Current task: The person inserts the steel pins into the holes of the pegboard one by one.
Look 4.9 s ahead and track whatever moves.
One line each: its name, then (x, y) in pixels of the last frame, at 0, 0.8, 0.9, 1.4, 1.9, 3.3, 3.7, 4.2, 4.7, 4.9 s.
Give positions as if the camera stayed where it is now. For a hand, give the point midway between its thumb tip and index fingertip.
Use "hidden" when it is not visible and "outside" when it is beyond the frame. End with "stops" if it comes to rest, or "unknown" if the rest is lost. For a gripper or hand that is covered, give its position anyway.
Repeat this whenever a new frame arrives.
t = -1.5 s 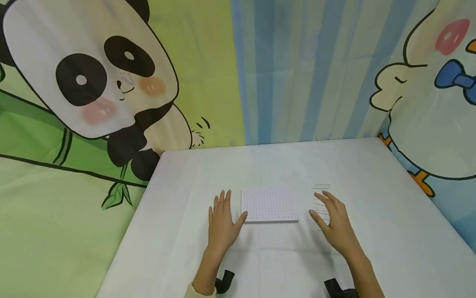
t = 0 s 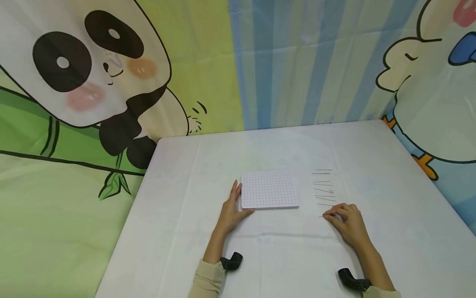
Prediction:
steel pin: (326, 215) (281, 194) (274, 194) (256, 199) stops
right hand: (325, 217) (281, 194) (274, 193) (256, 196) (254, 200) (253, 202) (257, 199) (276, 193) (321, 198) (323, 202)

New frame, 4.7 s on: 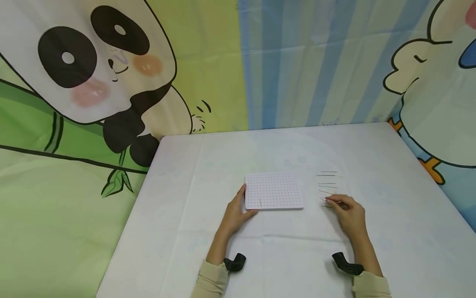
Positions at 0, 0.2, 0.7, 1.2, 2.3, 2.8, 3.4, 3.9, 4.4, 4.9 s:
steel pin: (329, 207) (329, 207) (329, 207) (327, 206) (259, 200) stops
right hand: (326, 201) (328, 204) (328, 208) (324, 205) (260, 198) (258, 200) (259, 199) (285, 194) (319, 193) (327, 200)

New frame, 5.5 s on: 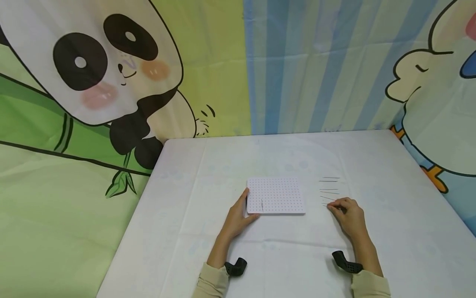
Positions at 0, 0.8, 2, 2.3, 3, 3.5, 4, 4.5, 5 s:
steel pin: (331, 207) (324, 198) (263, 201) stops
right hand: (329, 208) (323, 197) (263, 198) (261, 201) (261, 202) (267, 201) (303, 196) (327, 199) (328, 204)

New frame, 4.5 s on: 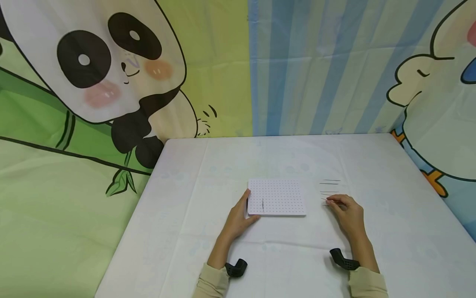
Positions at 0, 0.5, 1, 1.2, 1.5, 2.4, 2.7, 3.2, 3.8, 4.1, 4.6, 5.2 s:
steel pin: (331, 206) (330, 206) (330, 206) (330, 206) (327, 200) (281, 197) (267, 197) (262, 199) stops
right hand: (328, 201) (328, 206) (328, 207) (329, 206) (327, 199) (282, 194) (268, 196) (262, 198) (261, 199) (262, 199) (269, 196) (319, 191)

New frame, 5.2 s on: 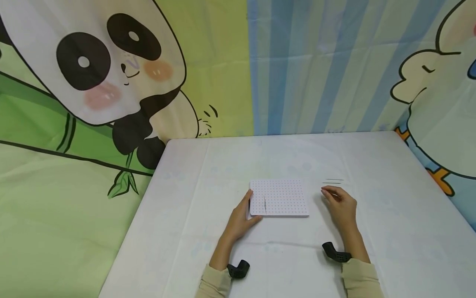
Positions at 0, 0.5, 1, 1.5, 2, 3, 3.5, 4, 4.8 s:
steel pin: (333, 201) (333, 201) (331, 200) (330, 199) (309, 194) (265, 197) (265, 201) (266, 204) (264, 196)
right hand: (322, 191) (330, 199) (330, 199) (331, 197) (310, 188) (266, 195) (264, 200) (263, 203) (289, 188)

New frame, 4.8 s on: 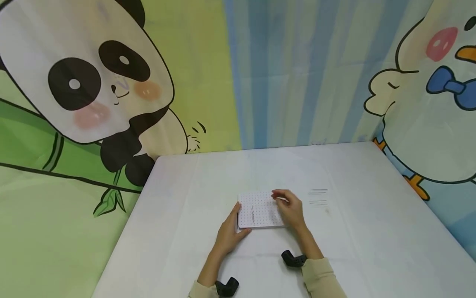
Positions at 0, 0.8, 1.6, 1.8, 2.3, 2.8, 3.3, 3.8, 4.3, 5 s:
steel pin: (319, 204) (319, 204) (312, 202) (311, 202) (296, 200) (253, 203) stops
right hand: (274, 197) (313, 204) (314, 204) (313, 202) (298, 196) (256, 201) (250, 204) (249, 205) (249, 206) (269, 196)

